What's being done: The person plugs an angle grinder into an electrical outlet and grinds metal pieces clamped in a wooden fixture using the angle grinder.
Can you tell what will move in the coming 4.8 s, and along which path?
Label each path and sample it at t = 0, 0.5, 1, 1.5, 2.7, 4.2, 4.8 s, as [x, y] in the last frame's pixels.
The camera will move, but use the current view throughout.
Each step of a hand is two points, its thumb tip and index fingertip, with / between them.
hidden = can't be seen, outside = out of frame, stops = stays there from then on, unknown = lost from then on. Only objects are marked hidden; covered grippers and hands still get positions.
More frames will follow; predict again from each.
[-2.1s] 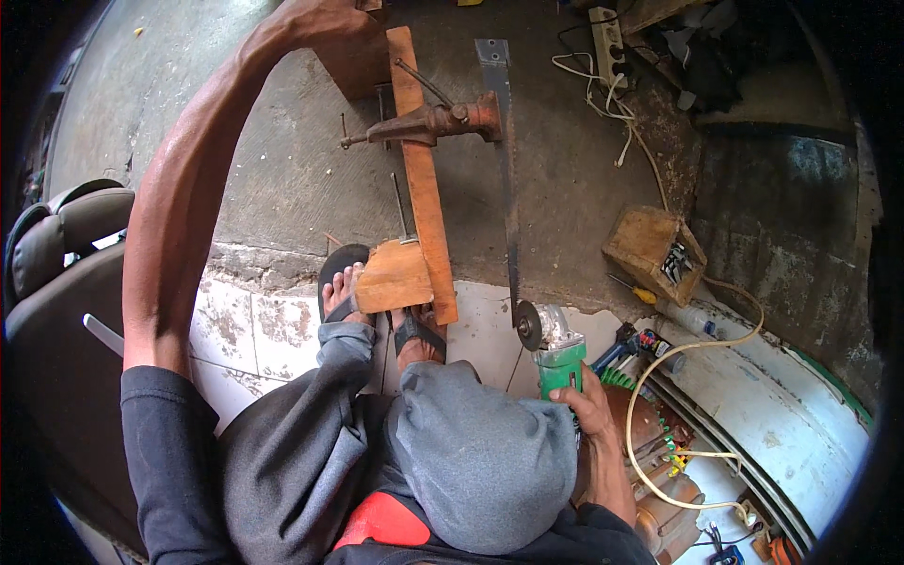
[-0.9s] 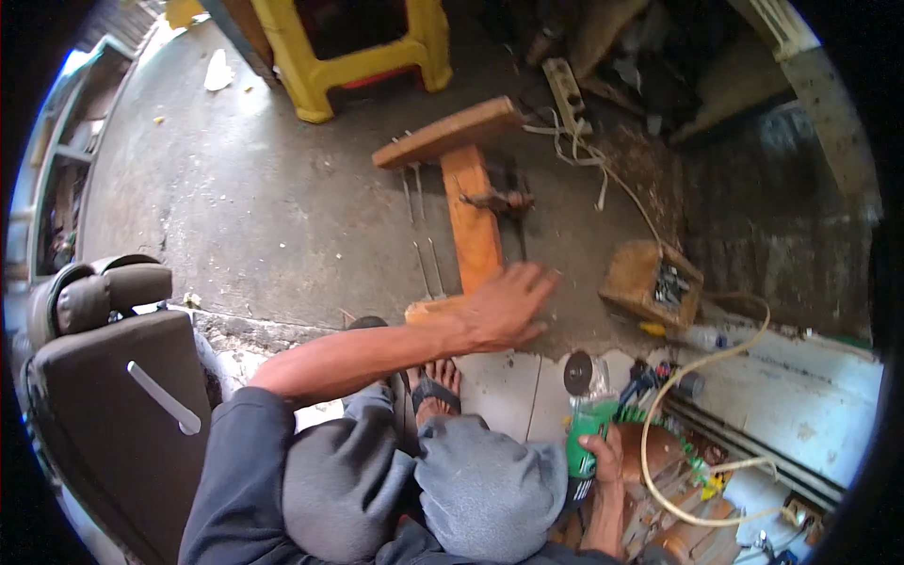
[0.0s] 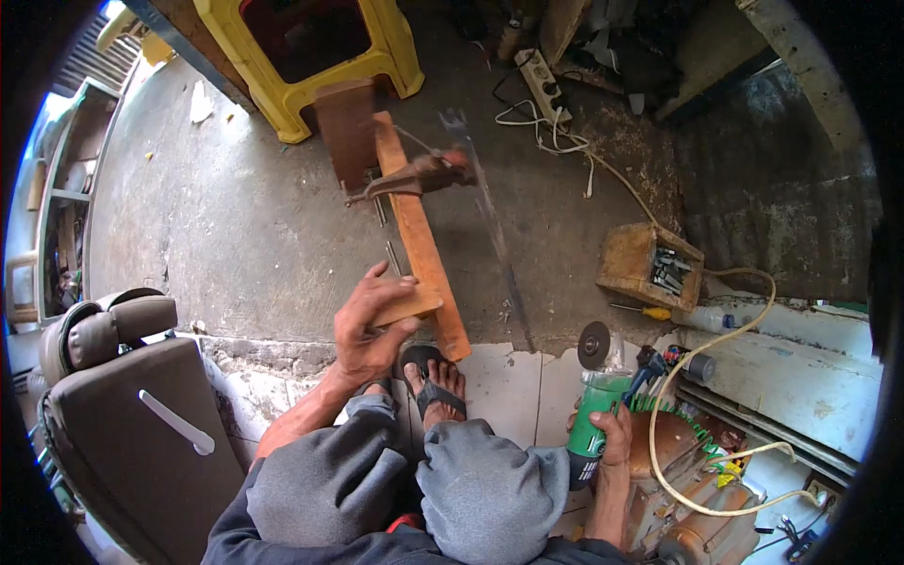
green angle grinder: [599, 400] [603, 406] [565, 416] [571, 404] [563, 325] [555, 323] [555, 322]
wooden fixture with vise and clamped blade: [411, 219] [406, 238] [414, 240] [415, 237] [438, 204] hidden [439, 205]
left hand: [419, 322]/[410, 288] [414, 359]/[406, 316] [417, 356]/[412, 314] [421, 357]/[419, 313] [491, 309]/[481, 263] unknown
right hand: [597, 414]/[587, 399] [600, 424]/[592, 402] [562, 435]/[559, 415] [564, 425]/[562, 403] [555, 332]/[545, 326] [549, 326]/[541, 323] [550, 324]/[541, 323]

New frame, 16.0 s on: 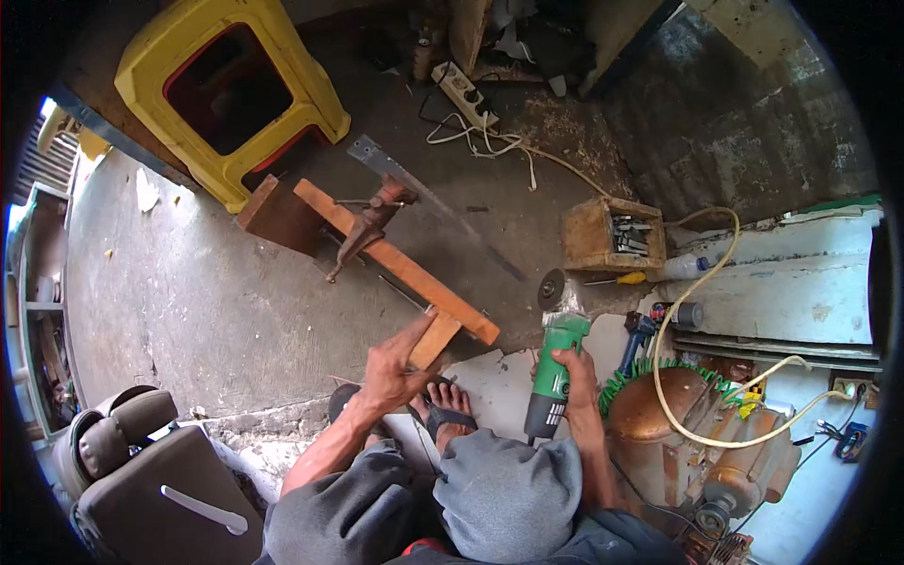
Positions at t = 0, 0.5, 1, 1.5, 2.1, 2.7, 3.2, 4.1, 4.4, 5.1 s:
green angle grinder: [562, 343] [563, 388] [559, 378] [569, 360] [587, 376] [569, 371] [582, 378] [552, 359] [515, 335] [461, 276]
wooden fixture with vise and clamped blade: [384, 254] [370, 282] [359, 289] [366, 281] [394, 269] [391, 274] [409, 239] [338, 262] [350, 263] [357, 259]
left hand: [443, 362]/[431, 314] [397, 395]/[390, 347] [381, 398]/[373, 358] [400, 387]/[389, 342] [464, 365]/[451, 329] [331, 175]/[331, 182] [356, 232]/[342, 169] [317, 375]/[310, 353] [322, 374]/[326, 358] [346, 380]/[340, 358]
right hand: [557, 351]/[549, 346] [563, 403]/[556, 388] [556, 391]/[552, 381] [566, 370]/[560, 362] [585, 391]/[576, 384] [566, 380]/[556, 375] [583, 387]/[571, 381] [550, 369]/[542, 358] [509, 340]/[504, 335] [451, 279]/[455, 278]

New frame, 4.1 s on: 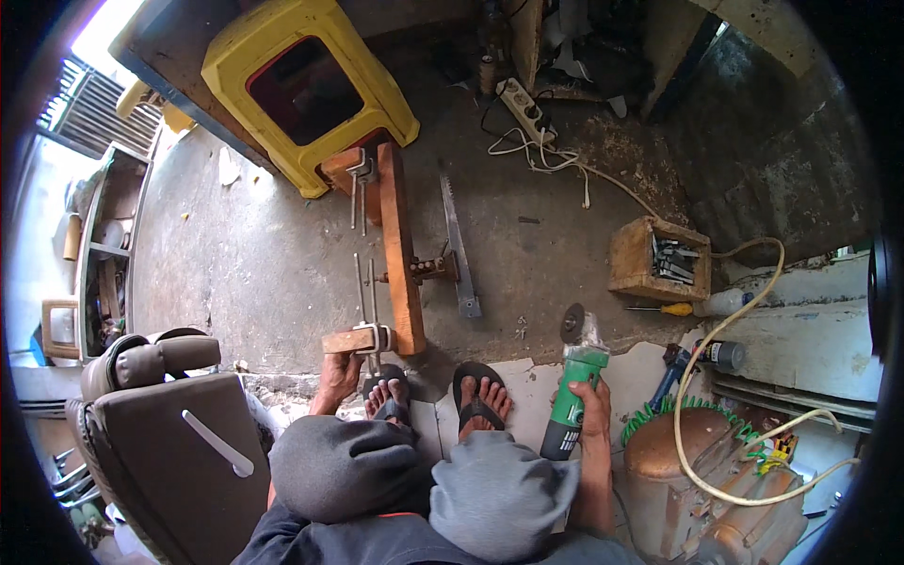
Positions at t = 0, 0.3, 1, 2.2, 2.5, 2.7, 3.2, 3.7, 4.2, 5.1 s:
green angle grinder: [579, 374] [547, 344] [503, 279] [520, 259] [527, 257] [527, 254] [519, 267] [513, 259] [517, 253] [509, 243]
left hand: [357, 350]/[355, 329] [360, 348]/[367, 334] [378, 356]/[377, 335] [382, 356]/[382, 335] stops
right hand: [574, 384]/[570, 373] [539, 348]/[537, 343] [492, 280]/[499, 281] [511, 253]/[516, 257] [507, 255]/[509, 266] [521, 247]/[522, 254] [509, 267]/[517, 272] [502, 260]/[511, 263] [507, 253]/[514, 260] [500, 243]/[508, 247]

